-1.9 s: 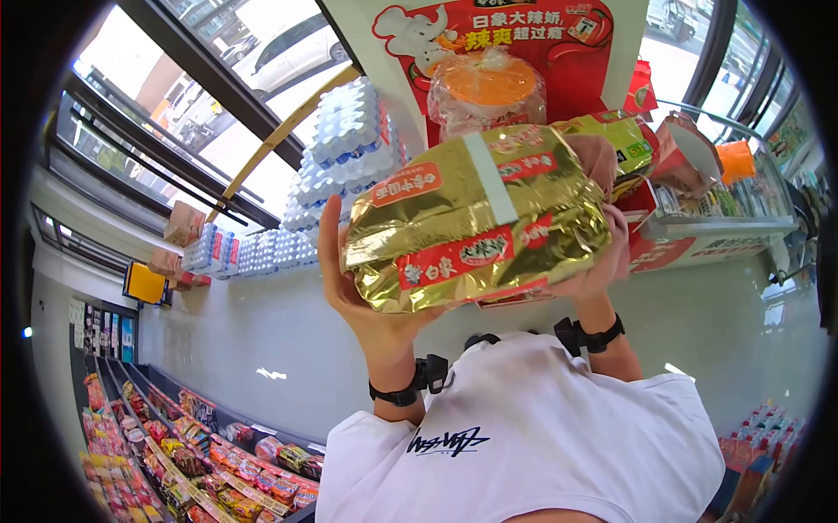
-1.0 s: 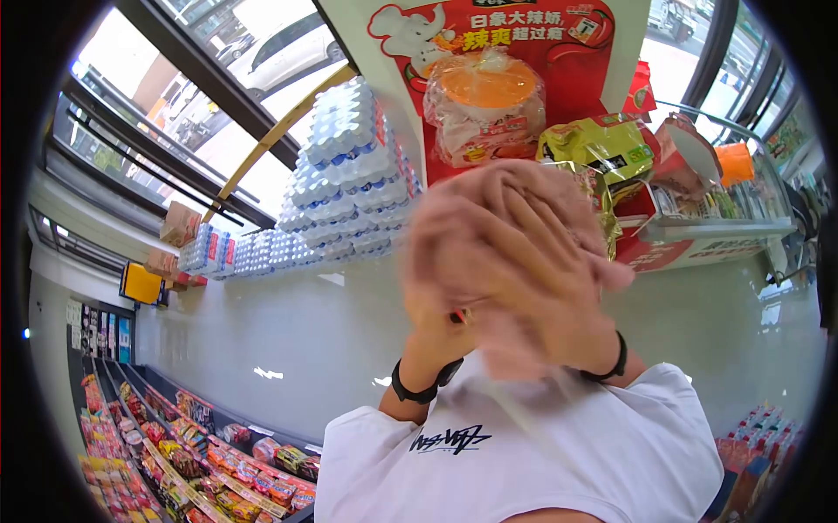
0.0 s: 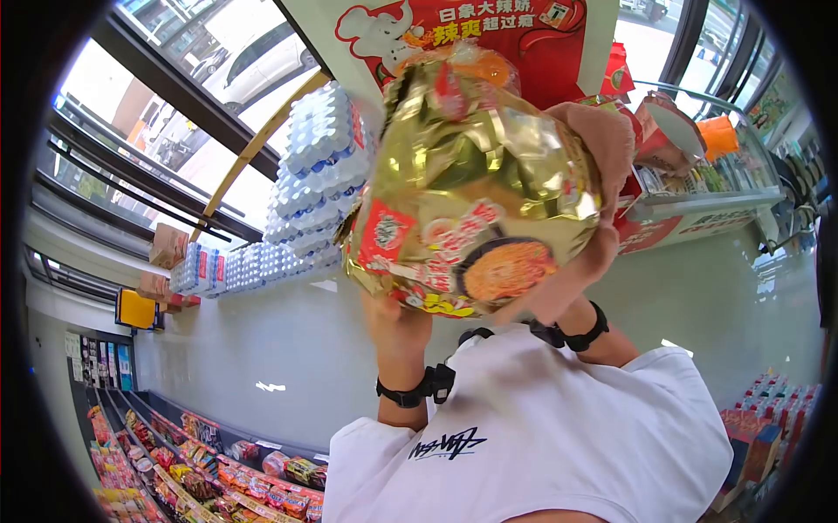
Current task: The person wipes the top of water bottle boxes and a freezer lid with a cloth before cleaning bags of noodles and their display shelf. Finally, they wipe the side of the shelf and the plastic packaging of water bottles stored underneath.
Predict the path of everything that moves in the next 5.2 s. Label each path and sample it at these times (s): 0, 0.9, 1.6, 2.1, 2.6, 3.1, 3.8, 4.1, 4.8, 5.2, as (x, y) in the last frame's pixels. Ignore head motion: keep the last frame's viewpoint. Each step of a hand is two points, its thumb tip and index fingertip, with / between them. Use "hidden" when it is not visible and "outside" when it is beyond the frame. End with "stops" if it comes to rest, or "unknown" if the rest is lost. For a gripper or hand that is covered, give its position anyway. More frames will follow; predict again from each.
gold noodle multipack: (474, 196) (388, 228) (454, 193) (357, 209) (480, 267) (615, 294) (628, 305) (617, 229) (563, 134) (563, 134)
yellow noodle multipack: (613, 110) (613, 110) (613, 110) (613, 110) (613, 110) (613, 110) (559, 126) (417, 159) (362, 236) (520, 199)
pink cloth: (600, 190) (455, 182) (568, 167) (453, 278) (579, 303) (670, 346) (660, 352) (651, 292) (636, 227) (564, 299)
left hand: (378, 290)/(380, 237) (420, 272)/(386, 237) (376, 267)/(386, 222) (326, 275)/(330, 234) (436, 323)/(400, 269) (631, 270)/(624, 158) (502, 131)/(494, 112) (338, 208)/(329, 183) (303, 281)/(298, 271) (478, 299)/(390, 208)
right hand: (535, 200)/(552, 167) (454, 208)/(448, 127) (516, 189)/(540, 144) (457, 261)/(433, 251) (552, 274)/(536, 247) (662, 315)/(660, 291) (631, 288)/(671, 270) (611, 250)/(665, 233) (619, 196)/(627, 180) (563, 238)/(558, 207)

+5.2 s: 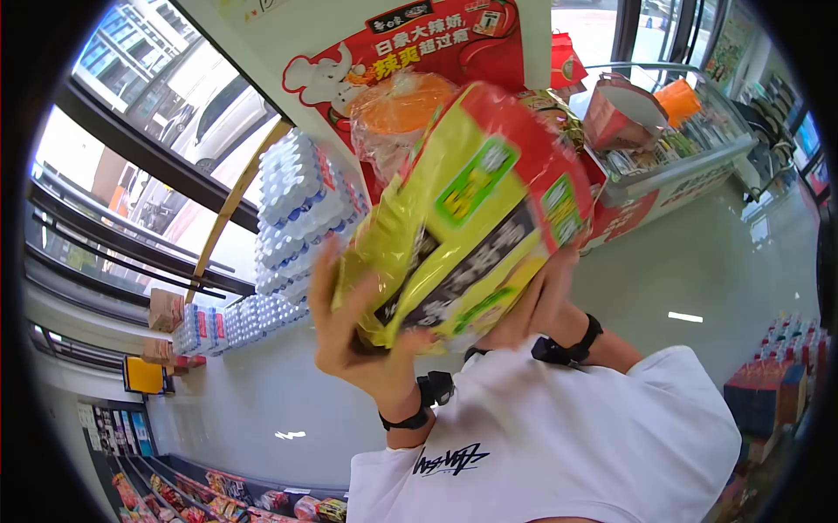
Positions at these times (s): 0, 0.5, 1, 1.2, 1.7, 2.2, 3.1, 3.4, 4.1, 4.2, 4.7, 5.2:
yellow noodle multipack: (465, 222) (425, 230) (360, 220) (385, 236) (418, 196) (539, 88) (537, 112) stops
pink cloth: (540, 303) (550, 240) (438, 284) (467, 214) (516, 273) (573, 161) (507, 215) (436, 242) (449, 220) (455, 218) (435, 230) (522, 206)
left hand: (429, 327)/(342, 257) (427, 332)/(434, 250) (422, 318)/(428, 258) (395, 320)/(395, 269) (407, 273)/(382, 235) (543, 119)/(511, 82) (403, 206)/(376, 196) (387, 223)/(374, 217) stops
right hand: (526, 245)/(518, 215) (501, 244)/(499, 233) (444, 325)/(414, 270) (454, 234)/(436, 186) (474, 317)/(479, 232) (566, 153)/(575, 121) (497, 229)/(495, 210) (434, 264)/(421, 244) (452, 217)/(448, 191) (461, 213)/(461, 184) (412, 256)/(400, 240) (527, 211)/(522, 199)

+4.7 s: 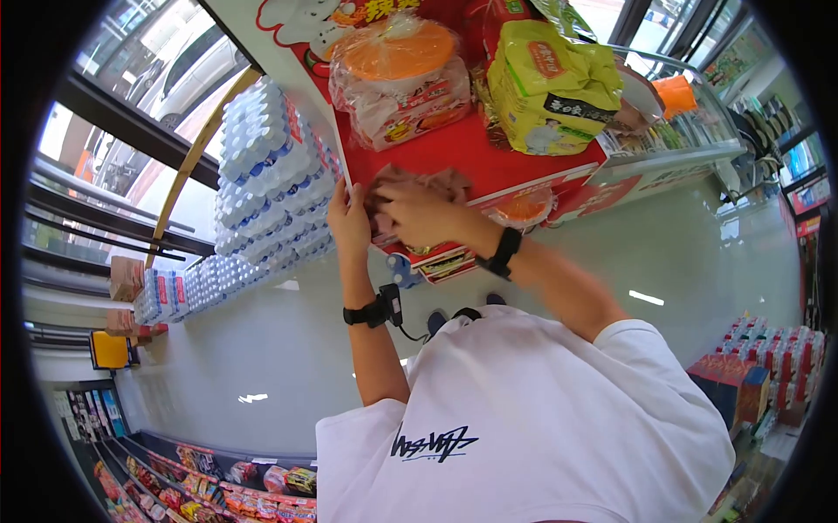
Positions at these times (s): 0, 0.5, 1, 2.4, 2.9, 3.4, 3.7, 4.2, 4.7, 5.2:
gold noodle multipack: (484, 107) (484, 107) (484, 107) (484, 107) (484, 107) (531, 93) (539, 105) (551, 129) (554, 119) (545, 120)
yellow noodle multipack: (553, 81) (553, 81) (553, 81) (408, 170) (419, 157) stops
pink cloth: (416, 194) (517, 176) (605, 173) (473, 245) (582, 250) (564, 157) (549, 186) (555, 221) (594, 183) (570, 160)
left hand: (357, 185)/(351, 175) (356, 185)/(351, 173) (366, 183)/(343, 173) (407, 207)/(339, 155) (372, 157)/(347, 118) (470, 176)/(478, 134) (459, 178)/(464, 137) (460, 186)/(471, 148) (468, 194)/(472, 143) (475, 175)/(471, 121)
right hand: (389, 222)/(376, 202) (522, 182)/(517, 168) (622, 164)/(615, 153) (477, 257)/(454, 241) (591, 243)/(586, 226) (545, 146)/(533, 94) (550, 187)/(542, 135) (554, 218)/(551, 175) (586, 171)/(601, 116) (551, 135)/(528, 91)

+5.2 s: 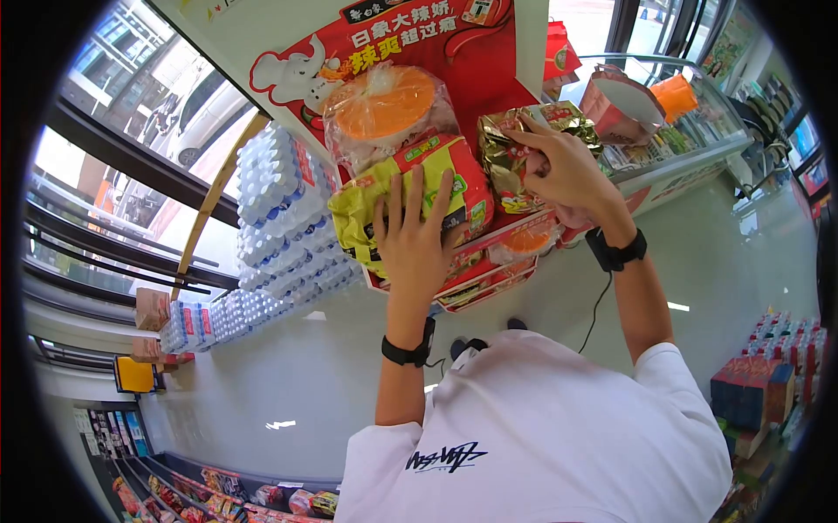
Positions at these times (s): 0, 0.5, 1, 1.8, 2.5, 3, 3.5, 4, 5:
gold noodle multipack: (534, 154) (544, 158) (561, 162) stops
bagged noodles with orange bowl: (389, 118) (389, 118) (389, 118) (414, 108) (411, 108) (400, 122) (374, 108) (239, 89) (295, 330)
pink cloth: (557, 196) (551, 196) (593, 303) (602, 321) (600, 324) (605, 325) (607, 327) (609, 258) (665, 245)
left hand: (463, 223)/(451, 174) (469, 227)/(452, 173) (393, 109)/(377, 69) (418, 134)/(415, 108) (409, 130)/(406, 108) (396, 100)/(377, 73) (318, 35)/(307, 41) unknown
right hand: (536, 174)/(509, 131) (551, 203)/(523, 151) (596, 285)/(585, 255) (615, 297)/(607, 287) (610, 306)/(603, 296) (617, 302)/(611, 293) (622, 301)/(616, 294) (664, 264)/(648, 224) (593, 323)/(641, 181)

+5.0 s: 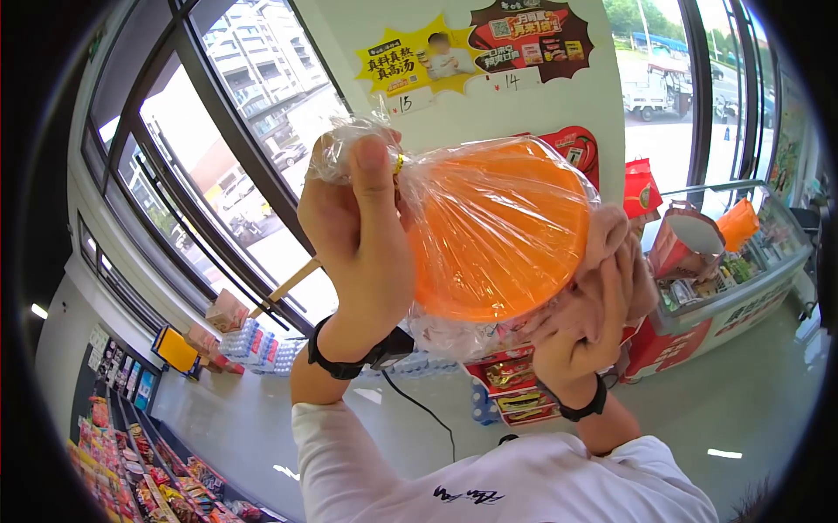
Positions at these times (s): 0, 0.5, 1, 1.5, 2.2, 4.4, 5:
bagged noodles with orange bowl: (495, 246) (516, 240) (500, 268) (493, 258) (495, 257) hidden hidden
pink cloth: (605, 281) (575, 321) (561, 309) (518, 309) (521, 304) hidden (580, 238)
left hand: (365, 136)/(393, 143) (432, 145)/(438, 148) (491, 195)/(473, 178) (471, 215)/(475, 216) (467, 212)/(468, 225) unknown
right hand: (572, 313)/(593, 256) (549, 333)/(562, 287) (553, 301)/(562, 265) (513, 332)/(508, 311) (511, 327)/(508, 295) unknown

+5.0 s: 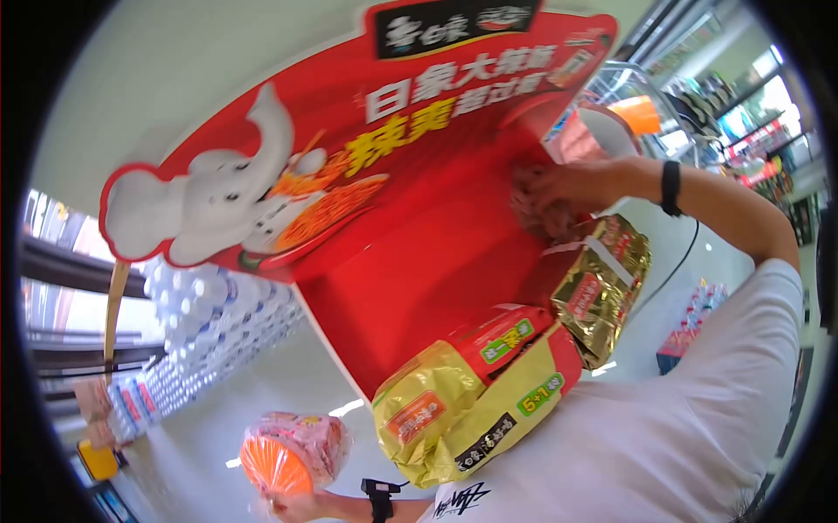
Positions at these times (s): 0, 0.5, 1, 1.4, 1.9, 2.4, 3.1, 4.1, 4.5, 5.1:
bagged noodles with orange bowl: hidden (313, 474) (328, 481) outside (301, 519) (451, 285) (425, 288) stops
pink cloth: (540, 203) (493, 288) (411, 314) (564, 232) (730, 290) (692, 334) (695, 324) (611, 387) (634, 433) (659, 420)
right hand: (554, 222)/(550, 215) (489, 287)/(489, 298) (431, 307)/(401, 315) (645, 195)/(604, 164) (754, 281)/(755, 264) (715, 329)/(713, 317) (702, 321)/(697, 294) (594, 404)/(602, 382) (631, 441)/(625, 438) (667, 421)/(667, 414)

